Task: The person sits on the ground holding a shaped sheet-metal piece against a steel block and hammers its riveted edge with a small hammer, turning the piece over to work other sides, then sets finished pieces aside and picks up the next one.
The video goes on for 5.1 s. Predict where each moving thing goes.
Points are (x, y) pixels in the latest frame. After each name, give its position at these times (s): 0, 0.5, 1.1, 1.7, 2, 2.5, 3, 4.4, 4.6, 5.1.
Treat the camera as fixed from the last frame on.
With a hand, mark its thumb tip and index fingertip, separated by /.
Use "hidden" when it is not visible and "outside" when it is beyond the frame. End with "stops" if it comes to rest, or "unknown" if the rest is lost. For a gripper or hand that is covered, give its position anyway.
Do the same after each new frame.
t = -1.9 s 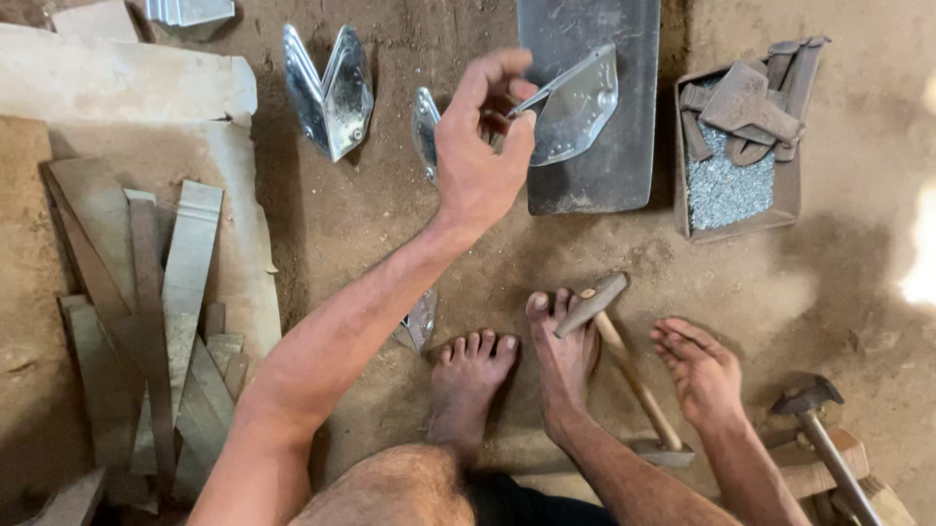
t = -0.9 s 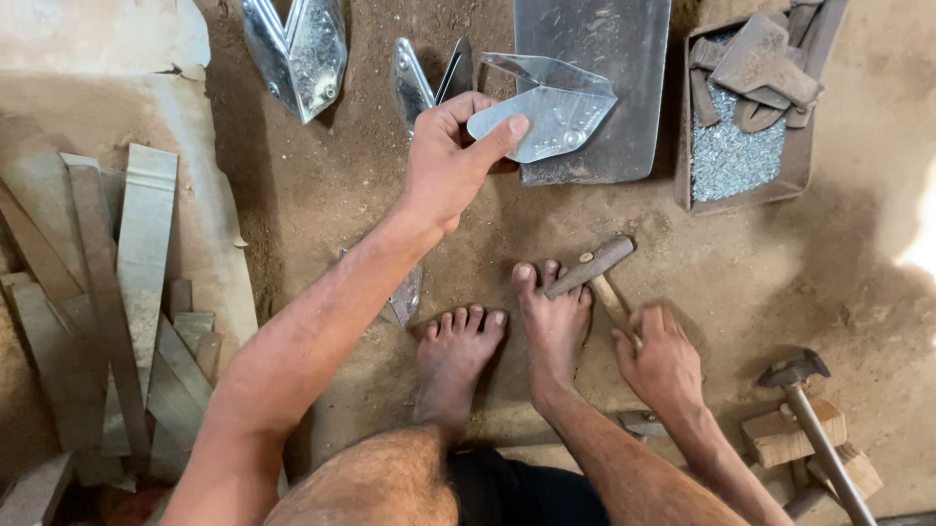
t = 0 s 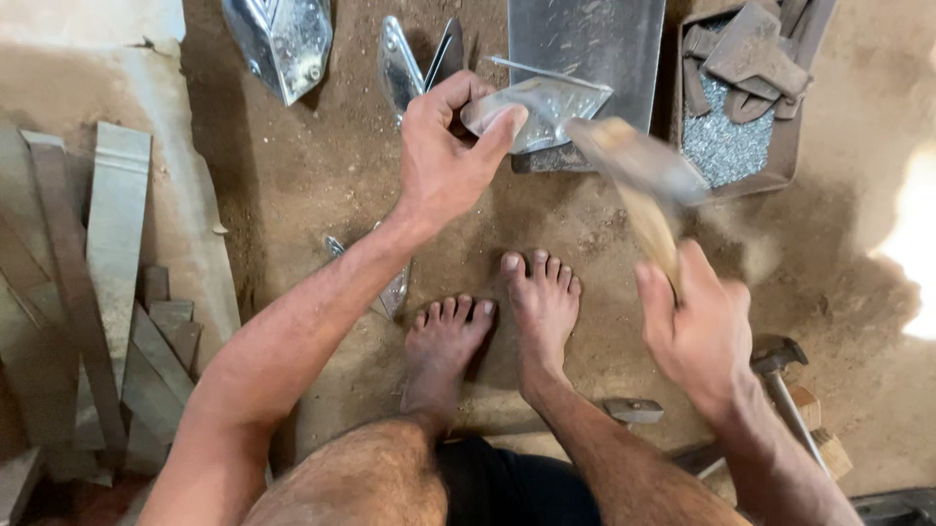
small wooden-handled hammer: (643, 197) (677, 239) (747, 263) (596, 302) (588, 291) (588, 291) (588, 291) (671, 261) (688, 241) (629, 187)
folded sheet-metal corner piece: (544, 108) (545, 104) (549, 97) (535, 53) (405, 144) stops
folded sheet-metal corner piece: (389, 286) (389, 286) (389, 286) (389, 286) (412, 266) (427, 81) (428, 121) (585, 86) (589, 84) (593, 82)
left hand: (516, 113)/(494, 123) (517, 112)/(497, 122) (518, 108)/(498, 115) (529, 124)/(503, 85) (431, 232)/(401, 237) (441, 159)/(419, 30) (412, 176)/(392, 102) (549, 99)/(542, 58) (549, 98)/(551, 56) (541, 112)/(555, 56)
right hand: (659, 283)/(673, 282) (669, 289)/(678, 288) (682, 325)/(679, 328) (626, 317)/(621, 320) (647, 294)/(647, 289) (622, 260)/(623, 246) (568, 146)/(574, 133) (658, 331)/(664, 328) (679, 301)/(681, 289) (647, 277)/(672, 289)

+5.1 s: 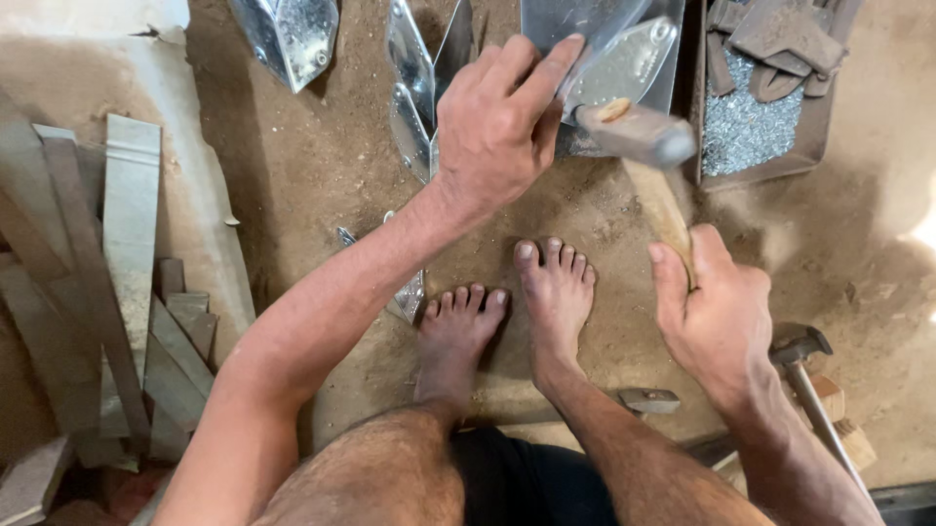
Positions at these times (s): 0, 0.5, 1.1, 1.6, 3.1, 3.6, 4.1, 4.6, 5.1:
small wooden-handled hammer: (646, 172) (845, 414) (604, 278) (604, 278) (735, 249) (674, 191) (681, 199) (712, 226) (641, 162)
folded sheet-metal corner piece: (611, 61) (609, 60) (591, 74) (514, 55) (541, 63) (543, 60) stops
left hand: (555, 96)/(571, 35) (571, 73)/(579, 34) (570, 98)/(557, 84) (495, 49)/(492, 67) (521, 62)/(497, 93) (526, 62)/(505, 88) (527, 63)/(498, 95) (527, 61)/(511, 84) (527, 58)/(510, 75)
right hand: (665, 266)/(691, 278) (721, 377)/(721, 344) (669, 282)/(669, 268) (595, 151)/(615, 126) (696, 282)/(713, 282) (670, 273)/(682, 283) (679, 277)/(696, 293) (705, 289)/(725, 296) (638, 243)/(667, 238)

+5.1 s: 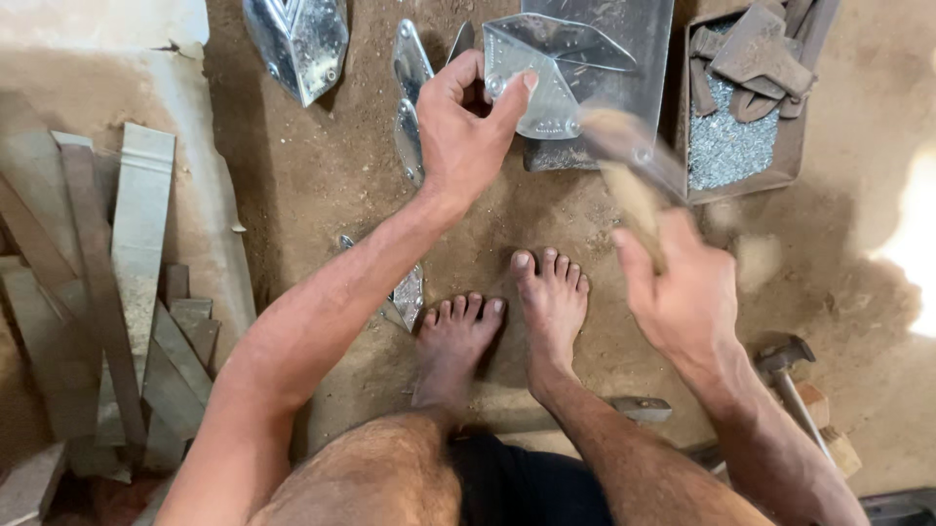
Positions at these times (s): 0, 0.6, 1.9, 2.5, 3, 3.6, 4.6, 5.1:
small wooden-handled hammer: (632, 175) (600, 286) (673, 229) (647, 174) (828, 368) (592, 300) stops
folded sheet-metal corner piece: (544, 76) (560, 61) (552, 99) (551, 99) (553, 95) (530, 152) (432, 73) (432, 73)
folded sheet-metal corner piece: (405, 298) (405, 298) (405, 298) (405, 298) (405, 298) (405, 298) (405, 298) (447, 149)
left hand: (525, 78)/(509, 93) (514, 78)/(489, 31) (523, 116)/(509, 129) (527, 112)/(507, 127) (528, 109)/(509, 121) (505, 142)/(473, 148) (400, 249)/(362, 188) (434, 199)/(417, 117)
right hand: (630, 251)/(657, 247) (651, 282)/(653, 268) (671, 314)/(673, 308) (658, 279)/(673, 286) (664, 280)/(663, 283) (598, 337)/(614, 333) (721, 149)/(721, 149) (734, 172)/(730, 165)

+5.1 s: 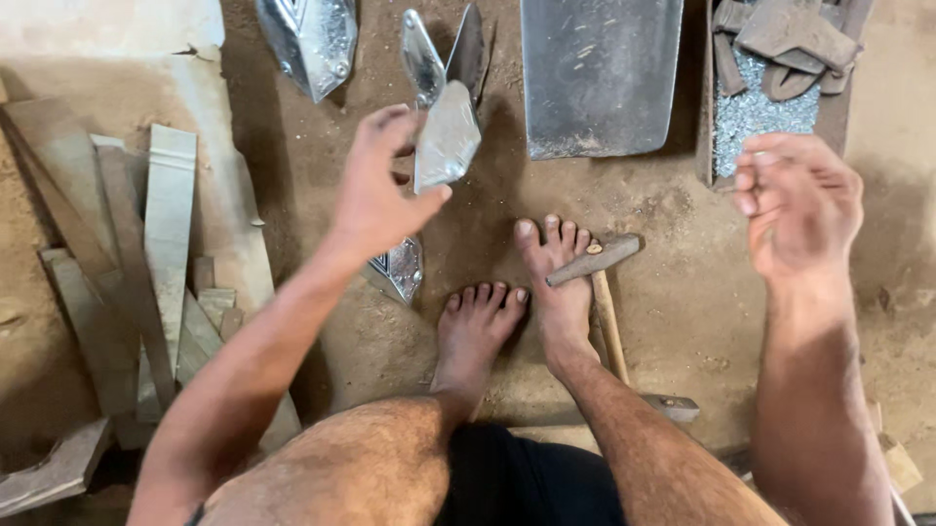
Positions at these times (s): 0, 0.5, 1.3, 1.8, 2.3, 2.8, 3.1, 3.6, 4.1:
small wooden-handled hammer: (603, 292) (603, 292) (603, 292) (610, 291) (708, 212) (654, 172) (734, 257) (629, 263) (622, 263)
folded sheet-metal corner piece: (446, 139) (580, 23) (604, 34) (607, 67) (608, 64) (611, 61) (607, 58) (593, 74) (580, 68)
left hand: (443, 190)/(426, 108) (559, 17)/outside (568, 42)/(561, 0) (571, 80)/(568, 43) (563, 97)/(575, 43) (563, 89)/(571, 45) (561, 67)/(568, 33) (551, 83)/(546, 10) (508, 125)/(496, 106)
right hand: (764, 155)/(759, 148) (609, 123)/(605, 111) (594, 140)/(601, 113) (608, 323)/(615, 332) (684, 271)/(707, 267) (677, 268)/(702, 264) (685, 304)/(703, 290) (639, 290)/(658, 292) (681, 258)/(679, 246)

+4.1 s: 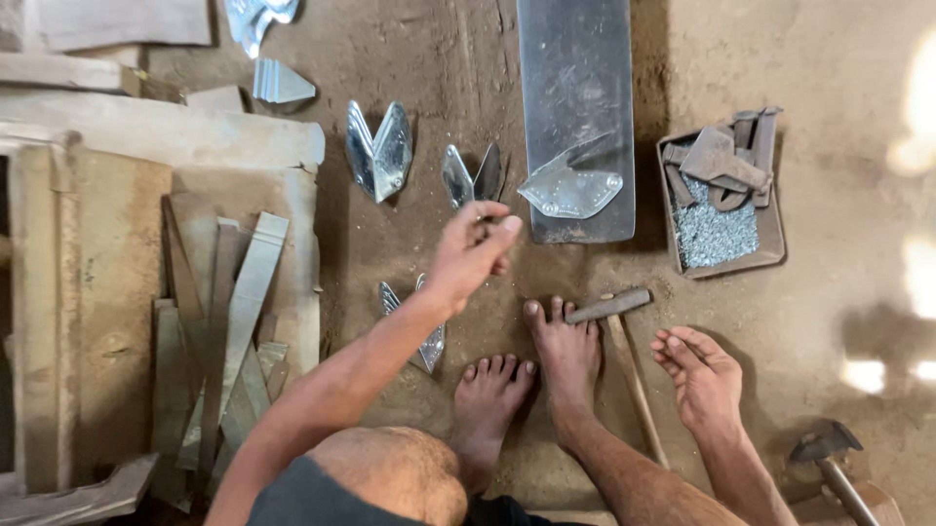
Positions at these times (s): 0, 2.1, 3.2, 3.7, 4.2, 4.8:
small wooden-handled hammer: (619, 339) (619, 339) (619, 339) (624, 341) (664, 273) (657, 273)
folded sheet-metal corner piece: (570, 183) hidden (526, 165) (535, 185) stops
right hand: (672, 340)/(669, 329) (576, 316)/(587, 309) (572, 218)/(585, 198) (630, 390)/(641, 376) (666, 335)/(676, 331) (663, 328)/(680, 321)

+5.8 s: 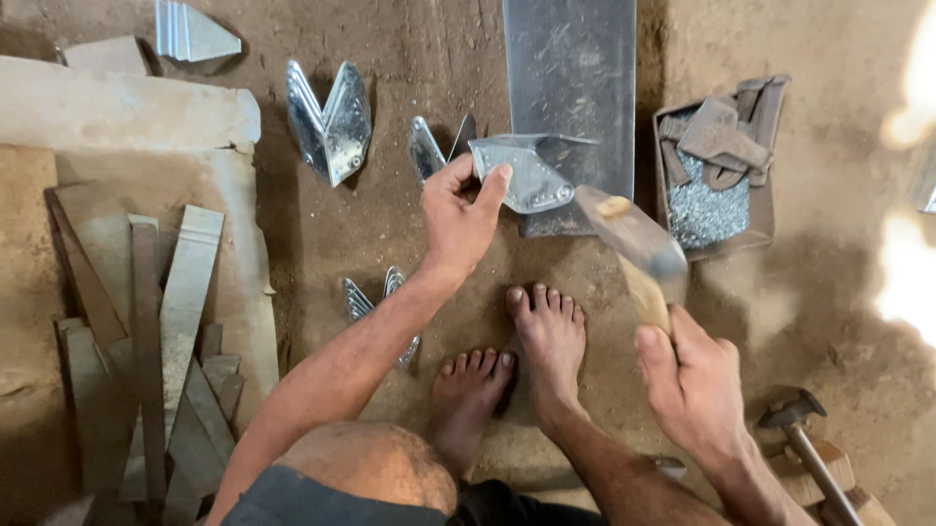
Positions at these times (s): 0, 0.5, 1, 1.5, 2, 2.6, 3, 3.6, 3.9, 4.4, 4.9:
small wooden-handled hammer: (639, 263) (688, 307) (618, 323) (599, 335) (599, 335) (602, 331) (657, 264) (628, 241) (690, 300) (620, 328) (617, 329)
folded sheet-metal corner piece: (522, 171) (523, 168) (525, 155) (554, 123) (527, 122) (540, 169) (540, 176) (537, 175) (546, 164) (546, 160) (446, 164)
left hand: (505, 167)/(507, 173) (507, 162)/(507, 173) (508, 155)/(505, 153) (525, 148)/(480, 54) (492, 119)/(482, 111) (510, 183)/(507, 196) (510, 188)/(506, 203) (510, 188)/(498, 206) (516, 177)/(506, 198) (517, 176)/(503, 161) (430, 304)/(409, 303)
right hand: (644, 324)/(643, 331) (652, 332)/(652, 324) (623, 351)/(641, 364) (646, 346)/(645, 343) (567, 214)/(573, 203) (616, 378)/(630, 371) (666, 346)/(672, 343) (652, 325)/(672, 325) (666, 329)/(664, 315) (625, 338)/(641, 334) (648, 337)/(643, 325)

